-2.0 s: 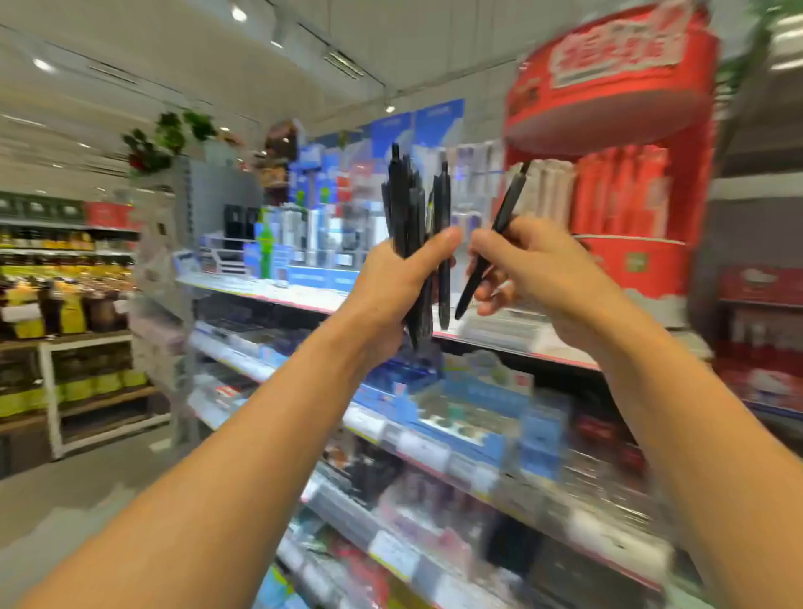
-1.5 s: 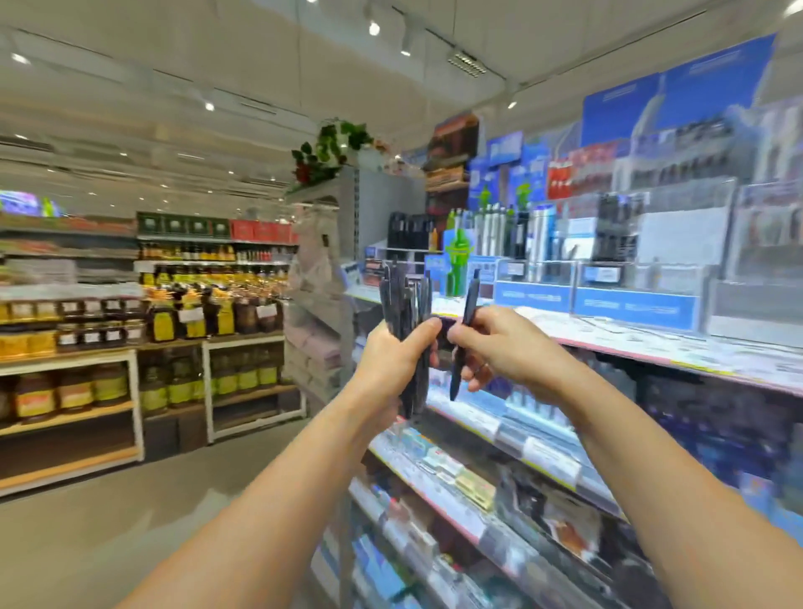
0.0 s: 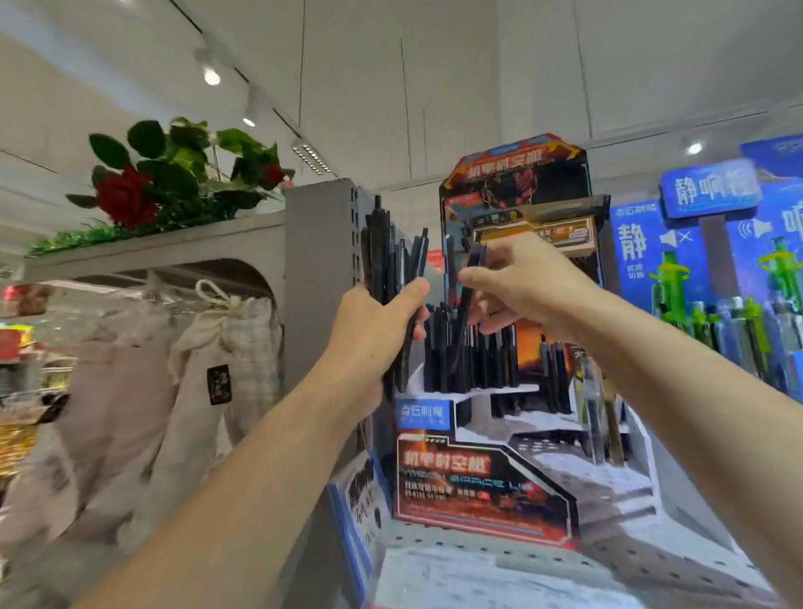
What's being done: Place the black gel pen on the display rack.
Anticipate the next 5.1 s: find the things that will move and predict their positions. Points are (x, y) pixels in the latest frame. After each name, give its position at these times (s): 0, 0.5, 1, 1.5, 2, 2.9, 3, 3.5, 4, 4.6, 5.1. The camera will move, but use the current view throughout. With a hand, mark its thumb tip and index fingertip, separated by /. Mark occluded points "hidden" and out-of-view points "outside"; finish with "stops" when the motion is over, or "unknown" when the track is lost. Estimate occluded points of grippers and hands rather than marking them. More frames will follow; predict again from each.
bunch of black gel pens: (390, 295) (389, 300) (392, 305) (396, 309) (397, 318) (383, 293) (383, 295) (388, 297) (389, 295) (391, 299) (405, 296)
black gel pen: (465, 306) (439, 323) (426, 341) hidden hidden hidden hidden hidden hidden hidden hidden
black gel pen: hidden hidden hidden hidden (426, 320) (448, 330) (447, 331) (444, 346) (447, 351) (445, 354) (455, 353)
left hand: (421, 276)/(417, 291) (416, 281)/(416, 295) (418, 287)/(418, 300) (417, 293)/(421, 305) (423, 293)/(427, 307) (404, 274)/(410, 288) (401, 275)/(410, 291) (406, 279)/(413, 293) (406, 279)/(413, 290) (408, 282)/(411, 290) (423, 279)/(423, 283)
right hand: (459, 277)/(463, 280) (439, 292)/(439, 300) (421, 311)/(423, 328) (421, 320)/(438, 343) (429, 295)/(419, 309) (434, 304)/(456, 298) (432, 310)/(453, 304) (424, 318)/(448, 334) (420, 333)/(452, 350) (423, 316)/(446, 344) (429, 307)/(450, 337)

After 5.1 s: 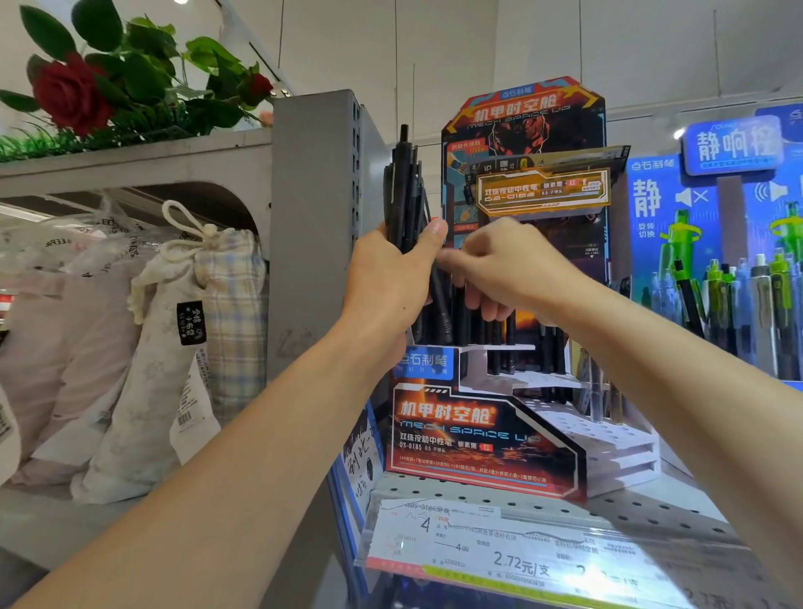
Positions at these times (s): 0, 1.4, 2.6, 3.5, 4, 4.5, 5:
bunch of black gel pens: (412, 232) (408, 235) (388, 218) (389, 208) (386, 209) (385, 214) (410, 240)
black gel pen: hidden hidden (462, 227) (428, 299) (428, 298) (424, 295) hidden
left hand: (434, 213)/(433, 219) (434, 214)/(423, 221) (411, 196)/(408, 203) (417, 198)/(411, 197) (412, 197)/(407, 196) (413, 203)/(404, 201) (440, 219)/(437, 219)
right hand: (434, 250)/(454, 284) (440, 303)/(457, 313) (449, 231)/(441, 236) (414, 277)/(429, 295) (410, 257)/(422, 247) (414, 245)/(423, 238) (436, 186)/(428, 202)

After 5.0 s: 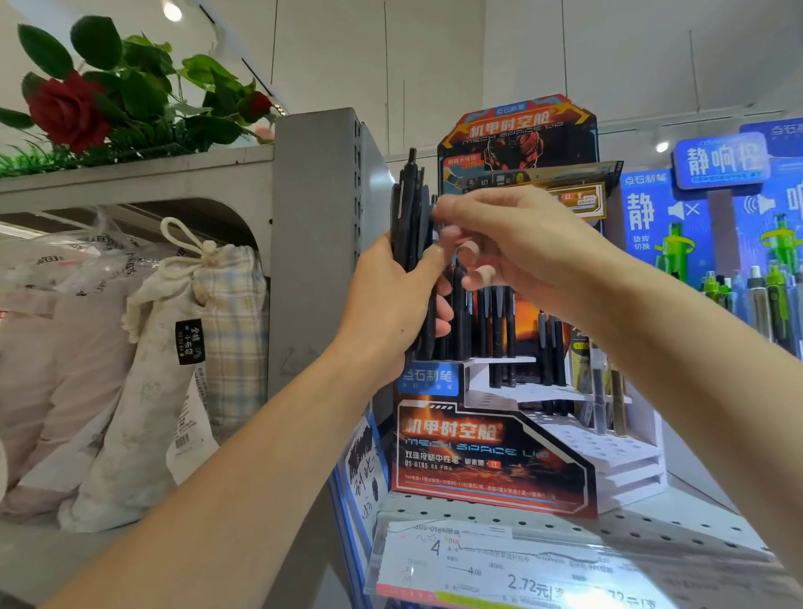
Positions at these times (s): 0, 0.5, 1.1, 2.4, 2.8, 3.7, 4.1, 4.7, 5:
bunch of black gel pens: (413, 255) (397, 248) (383, 233) (403, 239) (401, 243) (405, 244) (400, 249) (402, 249) (396, 254)
black gel pen: (433, 264) (446, 259) (447, 283) (446, 313) (444, 313) (446, 310) (443, 309) (443, 311) hidden
black gel pen: hidden hidden hidden (425, 235) (424, 239) (428, 242) (422, 246) (424, 247) (426, 266)
left hand: (443, 234)/(439, 235) (424, 222)/(424, 242) (402, 214)/(406, 224) (421, 216)/(433, 241) (419, 225)/(426, 245) (420, 226)/(423, 239) (416, 233)/(416, 240) (419, 231)/(419, 242) (421, 234)/(430, 250)
right hand: (439, 203)/(430, 218) (466, 212)/(458, 223) (456, 241)/(448, 244) (439, 278)/(454, 312) (438, 280)/(456, 314) (427, 262)/(445, 265) (436, 257)/(435, 252) (433, 252)/(437, 259) (445, 210)/(429, 221)

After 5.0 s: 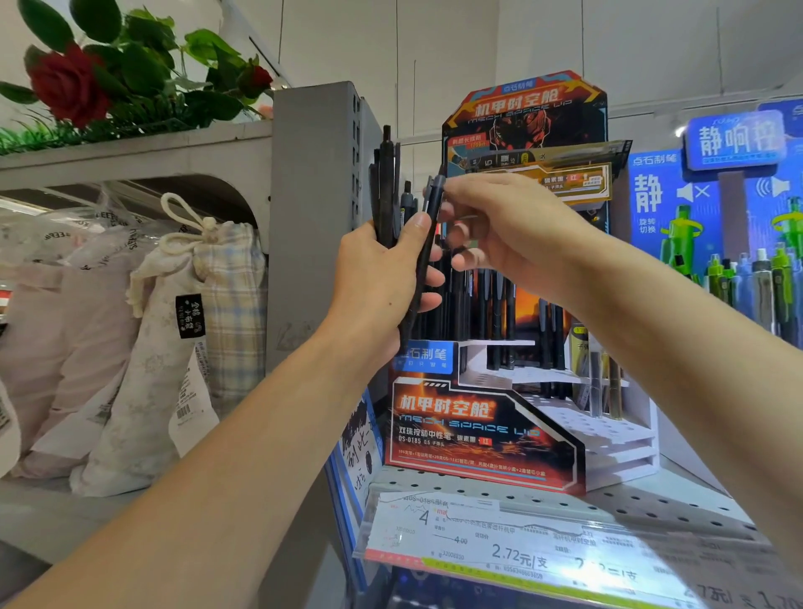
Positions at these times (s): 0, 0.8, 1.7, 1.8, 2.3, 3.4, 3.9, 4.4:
bunch of black gel pens: (393, 232) (393, 225) (397, 233) (398, 232) (401, 233) (391, 233) (378, 214) (377, 222)
black gel pen: (423, 245) (470, 265) (459, 258) (459, 261) (453, 291) hidden hidden hidden
black gel pen: hidden hidden hidden hidden hidden (420, 273) (438, 269) (428, 285)
left hand: (419, 212)/(427, 228) (417, 206)/(414, 214) (415, 216)/(423, 224) (416, 216)/(424, 224) (419, 216)/(426, 223) (418, 217)/(428, 226) (396, 189)/(415, 217) (392, 212)/(403, 215)
right hand: (444, 188)/(427, 198) (482, 214)/(469, 220) (468, 211)/(457, 205) (469, 213)/(458, 208) (450, 249)/(449, 226) (435, 208)/(427, 208) (454, 207)/(447, 199) (416, 229)/(421, 218)

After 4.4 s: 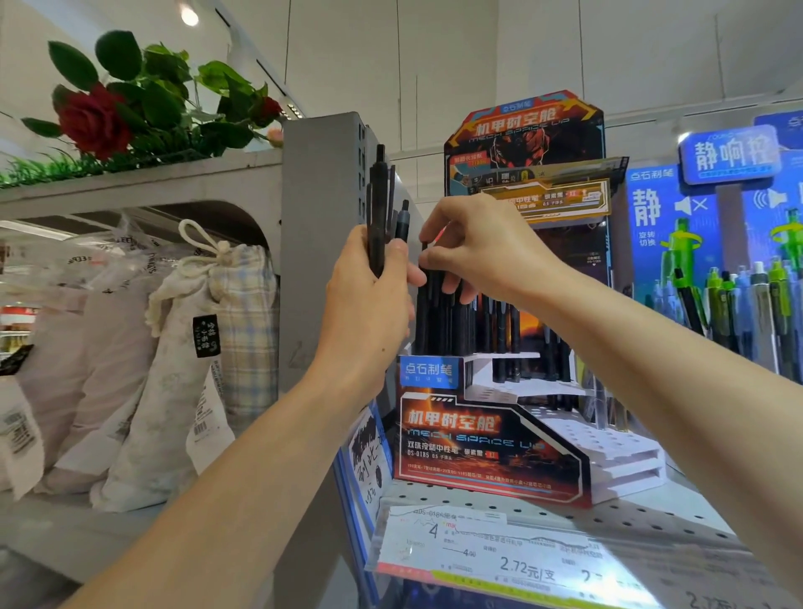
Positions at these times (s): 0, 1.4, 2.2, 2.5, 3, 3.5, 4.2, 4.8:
bunch of black gel pens: (383, 245) (369, 248) (393, 251) (388, 255) (383, 259) (391, 265) hidden hidden
black gel pen: hidden (461, 275) (447, 288) (440, 302) (442, 306) hidden hidden hidden
black gel pen: hidden hidden (408, 259) (403, 260) (402, 272) (412, 274) (477, 284) (456, 299)
left hand: (397, 235)/(408, 238) (387, 232)/(405, 248) (412, 220)/(451, 251) (400, 239)/(428, 246) (400, 243)/(409, 247) (409, 248)/(420, 246) (409, 264)/(419, 290) (396, 272)/(415, 282)
right hand: (420, 249)/(425, 238) (476, 210)/(472, 203) (449, 231)/(446, 217) (437, 242)/(437, 236) (440, 244)/(443, 239) (440, 219)/(433, 224) (495, 227)/(481, 213) (452, 259)/(455, 238)

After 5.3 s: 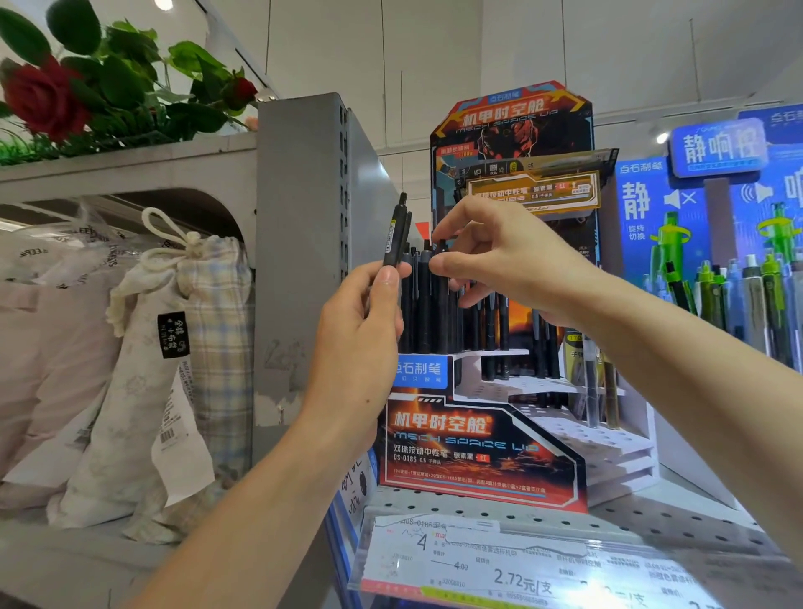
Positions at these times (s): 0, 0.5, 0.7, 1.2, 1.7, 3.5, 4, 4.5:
black gel pen: (390, 266) (399, 265) (404, 263) (463, 252) (509, 279) (504, 323) stops
left hand: (387, 266)/(409, 267) (401, 270)/(409, 280) (411, 270)/(415, 276) (463, 272)/(478, 288) (545, 381)/(547, 406) unknown
right hand: (431, 259)/(434, 237) (436, 256)/(438, 236) (451, 220)/(444, 212) (478, 192)/(471, 210) (509, 214)/(514, 232) (495, 286)/(506, 280) (494, 312)/(503, 303) (494, 328)/(515, 334)

